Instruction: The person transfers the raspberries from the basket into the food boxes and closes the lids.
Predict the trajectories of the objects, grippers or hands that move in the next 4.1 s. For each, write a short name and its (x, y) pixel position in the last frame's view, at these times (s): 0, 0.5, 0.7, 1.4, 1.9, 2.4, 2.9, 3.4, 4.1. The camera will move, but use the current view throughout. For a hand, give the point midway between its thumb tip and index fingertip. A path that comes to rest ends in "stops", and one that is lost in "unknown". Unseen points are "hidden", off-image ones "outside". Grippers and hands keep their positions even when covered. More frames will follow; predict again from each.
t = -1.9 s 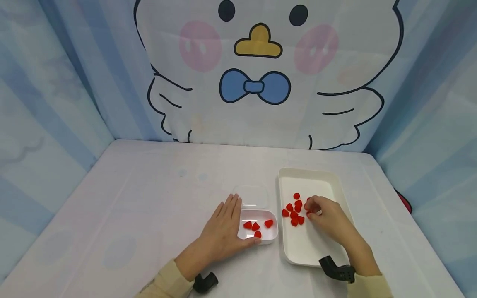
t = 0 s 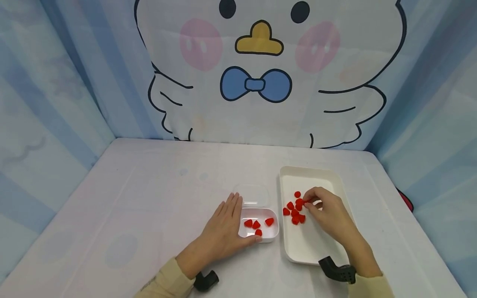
red raspberry: (304, 202) (290, 204) (285, 204) (270, 214) (264, 220) (264, 227) stops
right hand: (304, 202) (292, 203) (287, 205) (269, 214) (264, 221) (262, 227) (265, 219) (282, 205) (297, 197)

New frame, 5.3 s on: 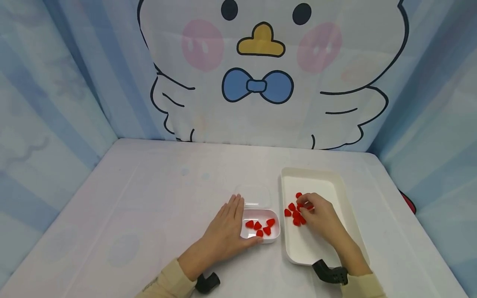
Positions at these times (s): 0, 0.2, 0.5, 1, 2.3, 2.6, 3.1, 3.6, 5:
red raspberry: (300, 209) (300, 209) (301, 210) (301, 210) (303, 209) (303, 207) (304, 204) (302, 203) (290, 202)
right hand: (301, 204) (300, 205) (301, 205) (301, 206) (303, 203) (303, 202) (303, 200) (303, 198) (292, 199)

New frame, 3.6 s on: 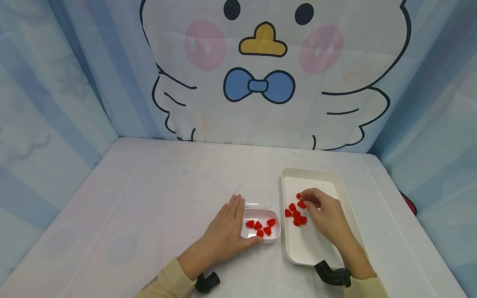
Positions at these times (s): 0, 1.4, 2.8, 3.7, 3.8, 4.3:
red raspberry: (303, 203) (291, 202) (263, 218) stops
right hand: (304, 198) (293, 199) (263, 216) (272, 210) (275, 208) (292, 200)

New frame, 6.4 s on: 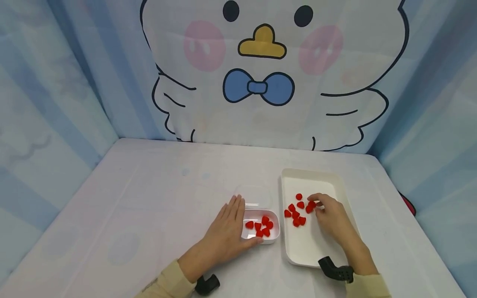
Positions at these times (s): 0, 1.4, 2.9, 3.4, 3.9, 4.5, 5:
red raspberry: (312, 204) (315, 208) (305, 200) (297, 202) (287, 204) (271, 213) (266, 224)
right hand: (312, 203) (314, 205) (305, 198) (299, 199) (287, 203) (270, 212) (267, 215)

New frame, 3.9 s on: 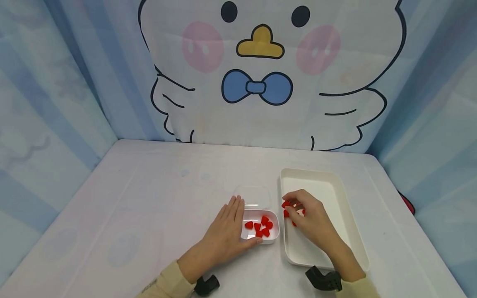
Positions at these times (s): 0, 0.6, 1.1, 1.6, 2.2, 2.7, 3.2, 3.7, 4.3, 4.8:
red raspberry: (286, 204) (270, 213) (265, 224) stops
red raspberry: (298, 196) (298, 196) (298, 196) (298, 196) (298, 196) (298, 196) (298, 198) (298, 198) (300, 205) (301, 208)
right hand: (285, 203) (269, 212) (266, 215) (273, 210) (293, 199) (300, 197) (299, 200) (299, 200) (301, 203) (301, 205)

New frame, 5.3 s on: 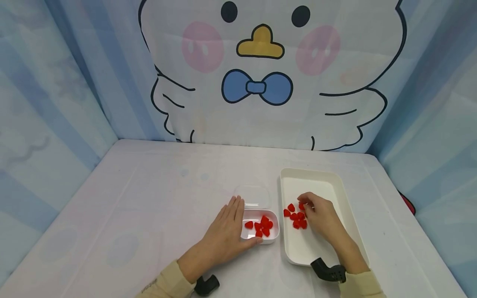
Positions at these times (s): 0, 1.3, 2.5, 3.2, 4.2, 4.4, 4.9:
red raspberry: (302, 205) (292, 201) (277, 206) (265, 213) (252, 217) stops
right hand: (302, 202) (294, 198) (279, 204) (266, 212) (276, 206) (283, 202) (295, 197)

